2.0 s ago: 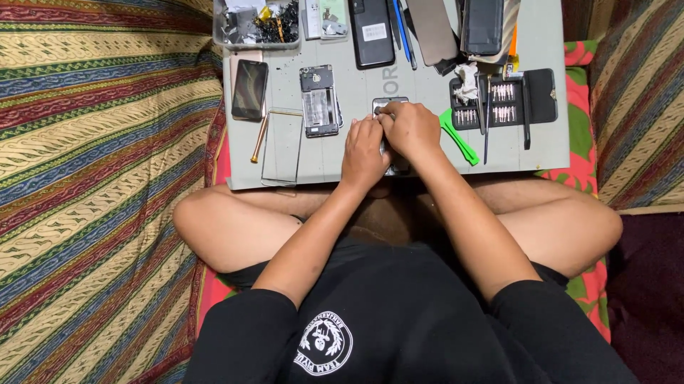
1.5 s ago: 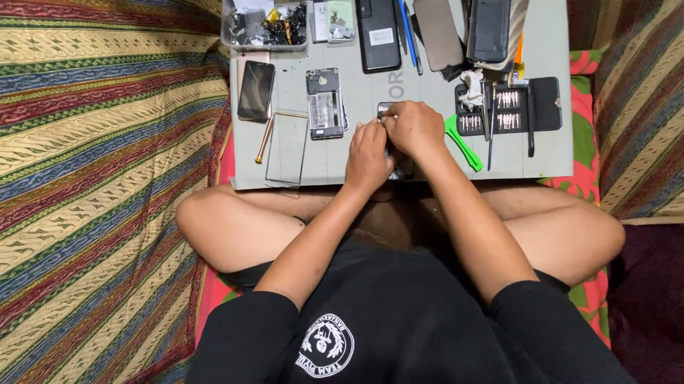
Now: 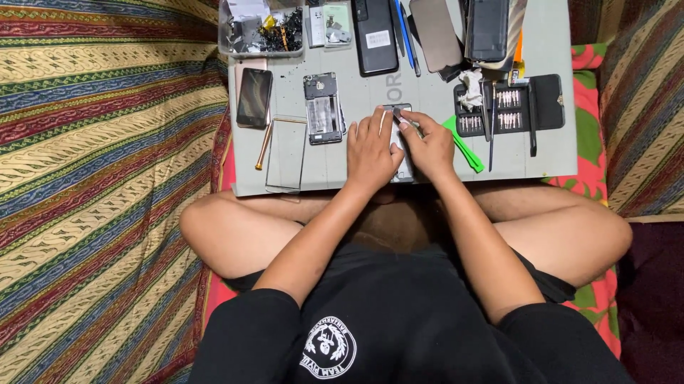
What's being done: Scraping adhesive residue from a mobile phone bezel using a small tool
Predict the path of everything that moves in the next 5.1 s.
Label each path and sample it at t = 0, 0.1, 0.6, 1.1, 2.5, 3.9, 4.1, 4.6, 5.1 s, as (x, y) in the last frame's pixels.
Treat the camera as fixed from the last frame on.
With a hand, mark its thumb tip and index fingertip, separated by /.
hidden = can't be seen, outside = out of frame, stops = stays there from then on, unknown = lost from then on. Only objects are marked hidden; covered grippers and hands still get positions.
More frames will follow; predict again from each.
small metal utility knife: (408, 124) (408, 124) (409, 124) (410, 124) hidden (390, 123) hidden hidden hidden
left hand: (394, 146)/(389, 112) (394, 145)/(390, 112) (394, 145)/(389, 113) (394, 143)/(390, 116) (389, 149)/(383, 124) stops
right hand: (405, 128)/(401, 114) (405, 129)/(402, 115) (406, 128)/(402, 113) (403, 129)/(401, 114) (399, 118)/(395, 109) (396, 126)/(393, 123) (390, 120)/(390, 119) (387, 119)/(387, 119) (391, 121)/(392, 122)

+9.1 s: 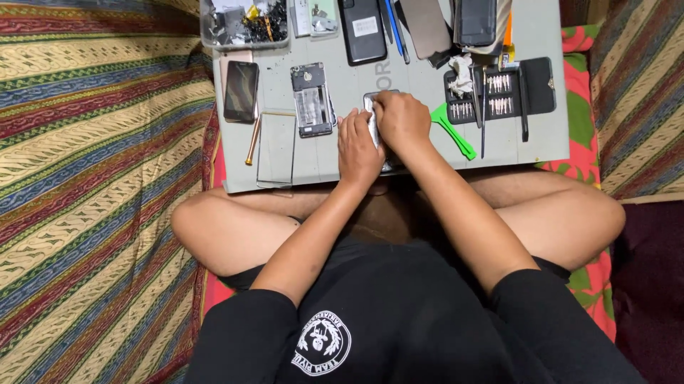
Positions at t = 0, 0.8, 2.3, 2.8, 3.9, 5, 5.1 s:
right hand: (378, 103)/(377, 103) (385, 120)/(386, 115) (392, 117)/(393, 110) (392, 111)/(393, 108) (392, 123)/(394, 119) (407, 120)/(413, 97) (405, 119)/(409, 103)

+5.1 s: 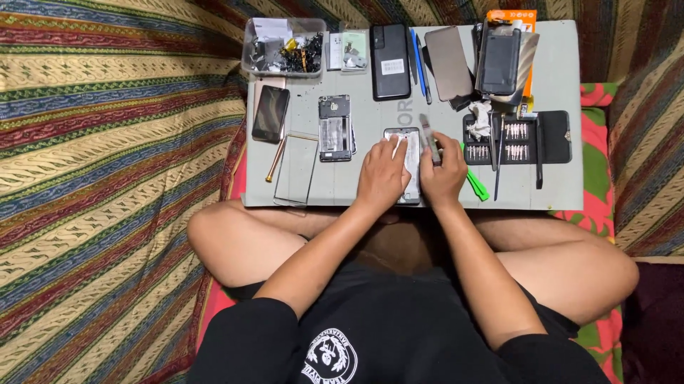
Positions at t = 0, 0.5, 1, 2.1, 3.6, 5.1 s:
small metal utility knife: (430, 140) (422, 149) (429, 146) (448, 158) (417, 171) (401, 171)
left hand: (402, 164)/(404, 140) (401, 166)/(393, 140) (402, 169)/(388, 133) (387, 189)/(393, 185) (408, 204)/(398, 182) (400, 201)/(389, 190)
right hand: (427, 149)/(432, 134) (421, 149)/(424, 147) (423, 142)/(428, 146) (431, 154)/(435, 157) (405, 164)/(401, 157) (396, 161)/(394, 151)

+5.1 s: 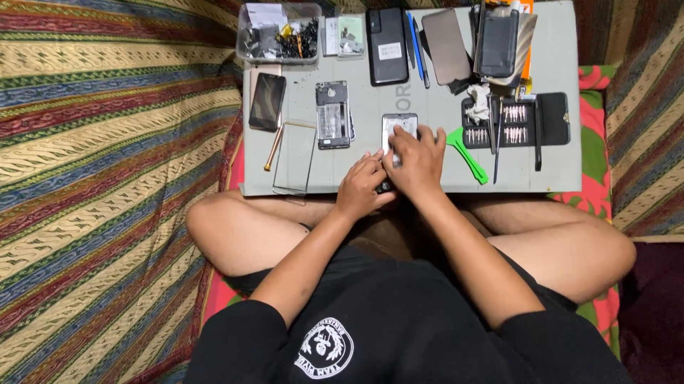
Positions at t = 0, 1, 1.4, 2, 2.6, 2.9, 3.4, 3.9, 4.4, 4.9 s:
small metal utility knife: (397, 160) (397, 154) (394, 160) (394, 159) (396, 152) (407, 153) (398, 158) (401, 160) (416, 161) (415, 162)
left hand: (397, 190)/(385, 179) (396, 191)/(383, 182) (392, 189)/(385, 179) (394, 193)/(389, 179) (398, 191)/(383, 179) (400, 192)/(388, 176) (400, 193)/(385, 178) (401, 193)/(385, 179) (411, 187)/(391, 146) (404, 183)/(398, 152)
right hand: (391, 150)/(389, 140) (394, 146)/(392, 138) (391, 153)/(390, 144) (391, 153)/(393, 144) (393, 147)/(391, 136) (397, 149)/(397, 141) (393, 152)/(385, 150) (394, 152)/(392, 154) (403, 154)/(394, 154) (412, 150)/(406, 148)

